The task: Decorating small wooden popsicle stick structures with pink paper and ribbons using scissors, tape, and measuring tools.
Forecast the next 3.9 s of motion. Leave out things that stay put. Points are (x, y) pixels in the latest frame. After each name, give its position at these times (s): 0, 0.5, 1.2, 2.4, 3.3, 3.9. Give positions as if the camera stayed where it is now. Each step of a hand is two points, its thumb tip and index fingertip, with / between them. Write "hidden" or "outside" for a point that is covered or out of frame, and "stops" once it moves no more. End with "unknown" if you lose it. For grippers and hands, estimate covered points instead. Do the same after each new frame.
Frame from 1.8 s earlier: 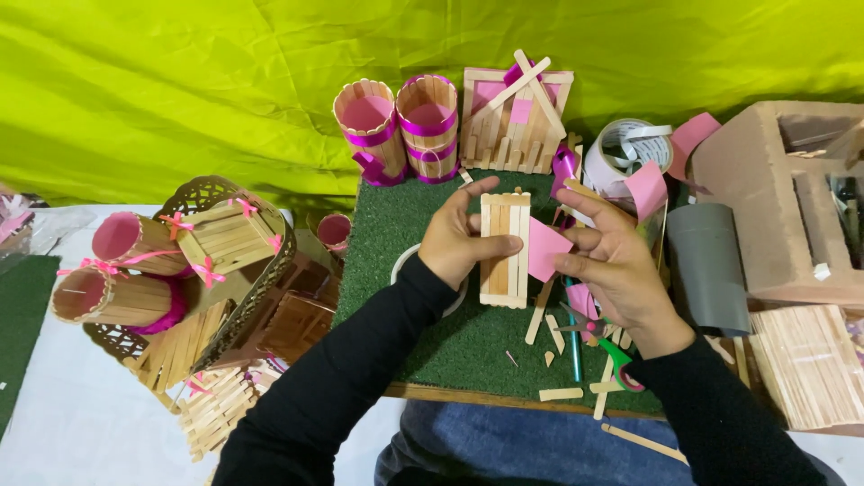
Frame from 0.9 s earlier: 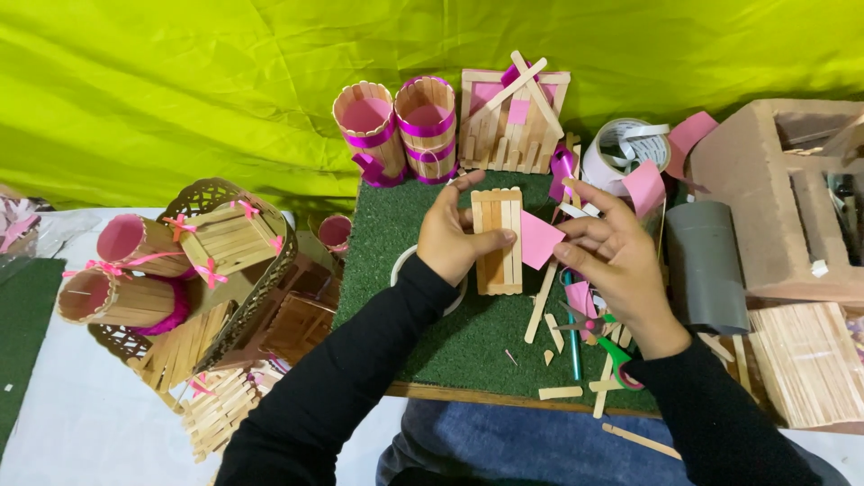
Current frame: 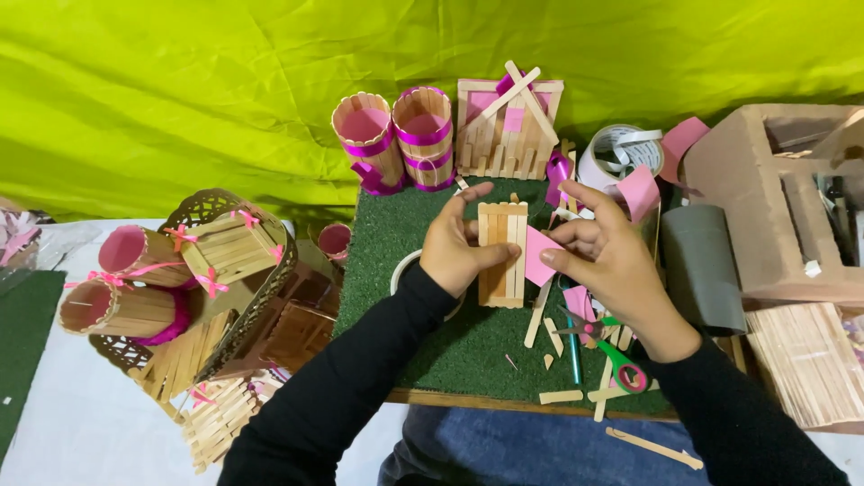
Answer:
small popsicle stick panel: (502, 254) (503, 257) (509, 259) (515, 328) (494, 259) (509, 280)
small pink paper square: (543, 257) (542, 260) (546, 265) (558, 264) (564, 276) hidden
left hand: (522, 254)/(494, 188) (524, 256)/(498, 188) (527, 261)/(504, 189) (535, 338)/(573, 267) (477, 229)/(534, 206) (476, 222)/(549, 235)
right hand: (541, 257)/(564, 182) (541, 255)/(560, 179) (541, 258)/(559, 175) (529, 253)/(525, 246) (544, 255)/(543, 242) (511, 260)/(510, 250)

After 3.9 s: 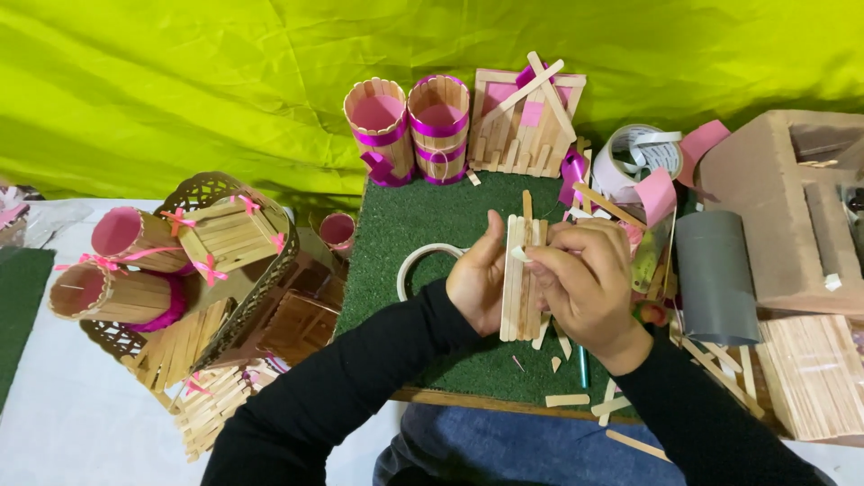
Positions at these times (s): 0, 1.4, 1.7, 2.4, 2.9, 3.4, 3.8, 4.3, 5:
small popsicle stick panel: (521, 278) (509, 265) (511, 268) (505, 228) (542, 260) (549, 263) (541, 261) (539, 256) (537, 253)
left hand: (490, 217)/(564, 234) (477, 199)/(560, 203) (485, 209)/(560, 217) (509, 218)/(507, 173) (554, 261)/(547, 240) (549, 262)/(530, 238) (549, 257)/(530, 237) (546, 253)/(526, 233) (544, 248)/(522, 229)
right hand: (531, 260)/(530, 249) (529, 278)/(503, 258) (518, 276)/(504, 259) (576, 273)/(575, 233) (573, 248)/(575, 221) (578, 248)/(576, 267) (563, 266)/(572, 191) (566, 266)/(593, 174) (560, 267)/(586, 178)

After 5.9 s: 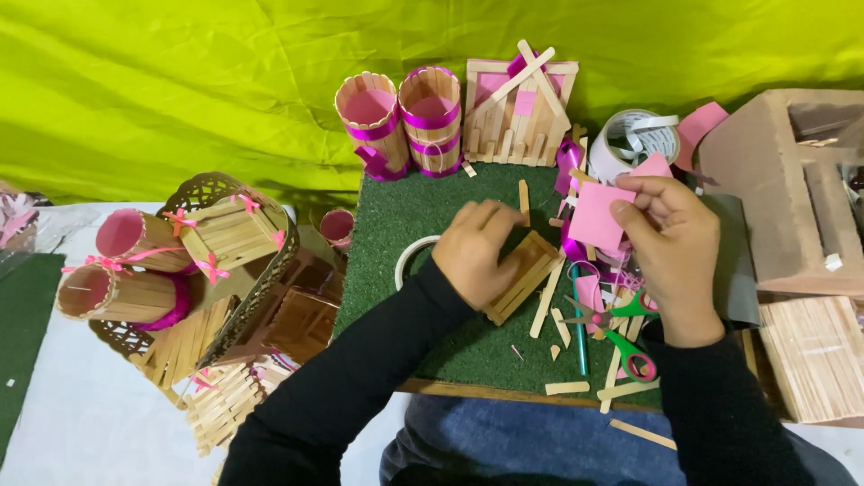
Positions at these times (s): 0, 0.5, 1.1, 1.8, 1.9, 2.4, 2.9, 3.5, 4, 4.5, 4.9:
small pink paper square: (601, 216) (526, 214) (466, 177) (454, 168) (450, 170) (504, 210) (519, 235) (527, 236) (492, 257) (457, 257) (469, 255)
thin white tape roll: (432, 271) (432, 271) (432, 271) (454, 281) (474, 274) (594, 216) stops
metal ruler: hidden hidden (648, 251) (648, 251) (648, 251) (649, 246) (652, 244) (801, 301) (608, 305) (496, 305) (473, 310)
left hand: (529, 247)/(522, 222) (521, 229)/(508, 221) (454, 177)/(438, 179) (454, 185)/(426, 155) (451, 185)/(422, 157) (495, 230)/(492, 194) (508, 249)/(524, 213) (517, 261)/(535, 213) (481, 281)/(501, 234) (452, 275)/(443, 234) (451, 235)/(431, 212)
right hand: (617, 203)/(618, 183) (560, 242)/(568, 214) (516, 321)/(493, 308) (455, 322)/(453, 317) (478, 315)/(472, 304) (625, 284)/(641, 254) (651, 268)/(645, 250) outside (674, 420)/(672, 390) (527, 403)/(522, 367) (510, 397)/(501, 366)

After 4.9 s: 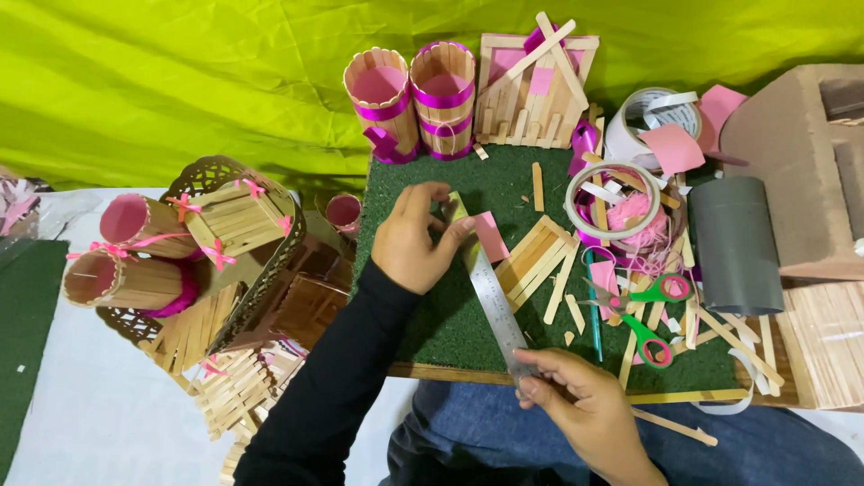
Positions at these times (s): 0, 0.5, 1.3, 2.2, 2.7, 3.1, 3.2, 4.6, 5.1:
metal ruler: (491, 297) (447, 273) (473, 300) (476, 307) stops
teal pencil: (594, 308) (594, 308) (594, 308) (594, 308) (594, 308) (594, 308) (594, 308) (596, 310) (653, 319)
left hand: (466, 219)/(445, 195) (438, 207)/(400, 162) (470, 247)/(466, 197) (478, 258)/(475, 220) (477, 271)/(474, 225) stops
right hand: (525, 384)/(515, 353) (516, 304)/(509, 283) (504, 266)/(488, 234) (496, 260)/(486, 223) (496, 259)/(490, 222) (510, 246)/(498, 216) (506, 252)/(496, 222) (625, 352)/(606, 354) (636, 338)/(641, 306)

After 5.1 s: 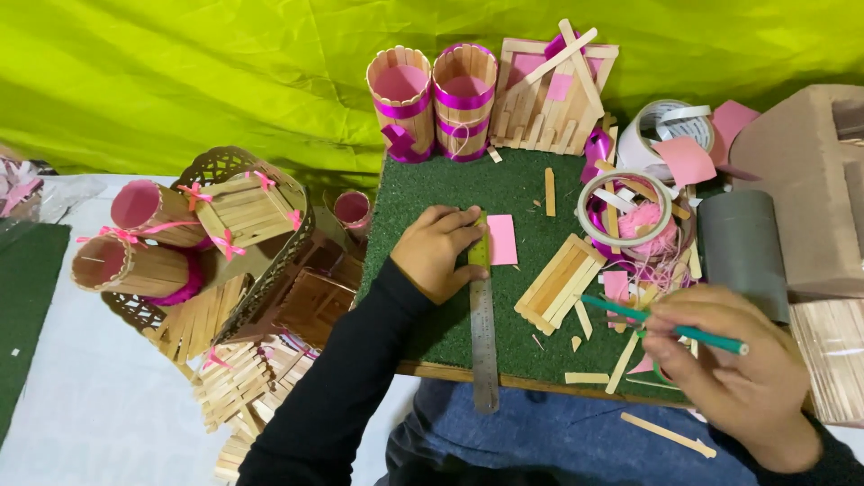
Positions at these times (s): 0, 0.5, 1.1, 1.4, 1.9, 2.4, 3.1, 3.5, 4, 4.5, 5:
small pink paper square: (498, 240) (498, 240) (498, 240) (498, 240) (498, 240) (500, 240) (546, 222) (593, 183) (572, 195) stops
teal pencil: (664, 325) (545, 248) (533, 274) (538, 299) (586, 265) (590, 262) (596, 258) stops
green and pink scissors: (675, 303) (675, 303) (675, 303) (675, 303) (675, 303) (675, 303) (675, 303) (675, 303) (649, 334) (644, 336) (681, 329)
left hand: (483, 277)/(484, 227) (488, 278)/(483, 228) (487, 277)/(483, 231) (487, 276)/(484, 231) (485, 276)/(483, 227) (473, 271)/(476, 227) (477, 258)/(476, 225) (585, 223)/(549, 188) (564, 193)/(558, 181) (558, 199)/(571, 168) (578, 224)/(580, 161)
right hand: (645, 344)/(651, 312) (541, 252)/(533, 241) (527, 275)/(520, 266) (537, 303)/(525, 295) (593, 292)/(573, 282) (530, 251)/(515, 235) (564, 211)/(555, 183) (629, 186)/(636, 158) (656, 363)/(657, 312) (666, 365)/(655, 328) (664, 380)/(662, 313)

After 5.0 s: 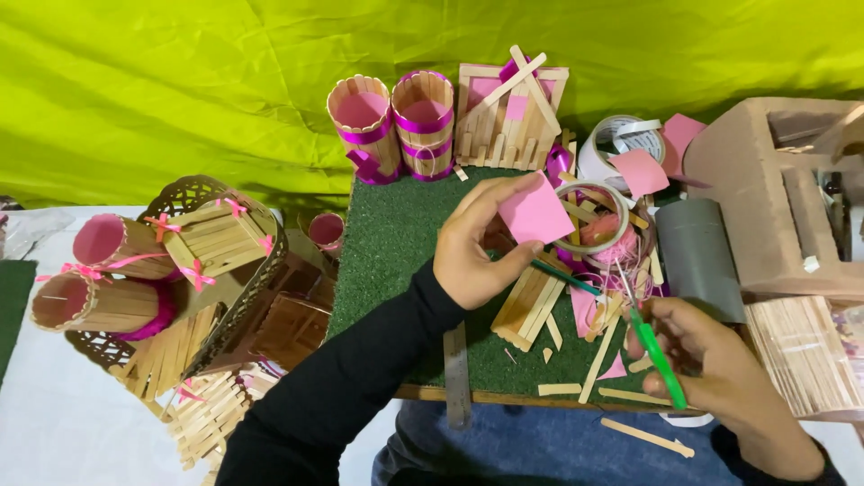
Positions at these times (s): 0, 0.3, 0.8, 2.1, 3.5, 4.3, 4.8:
small pink paper square: (535, 212) (554, 236) (557, 244) (556, 246) (562, 272) (531, 236) (559, 277)
green and pink scissors: (645, 335) (602, 326) (589, 321) (586, 316) (586, 312) (613, 332) (623, 366)
left hand: (537, 240)/(533, 180) (552, 263)/(559, 199) (553, 274)/(561, 208) (552, 260)/(561, 213) (566, 290)/(581, 232) (538, 241)/(515, 211) (569, 279)/(550, 242)
right hand: (635, 386)/(630, 320) (598, 361)/(581, 324) (587, 355)/(570, 313) (575, 349)/(573, 321) (571, 344)/(575, 319) (633, 366)/(642, 339) (558, 306)/(557, 269)

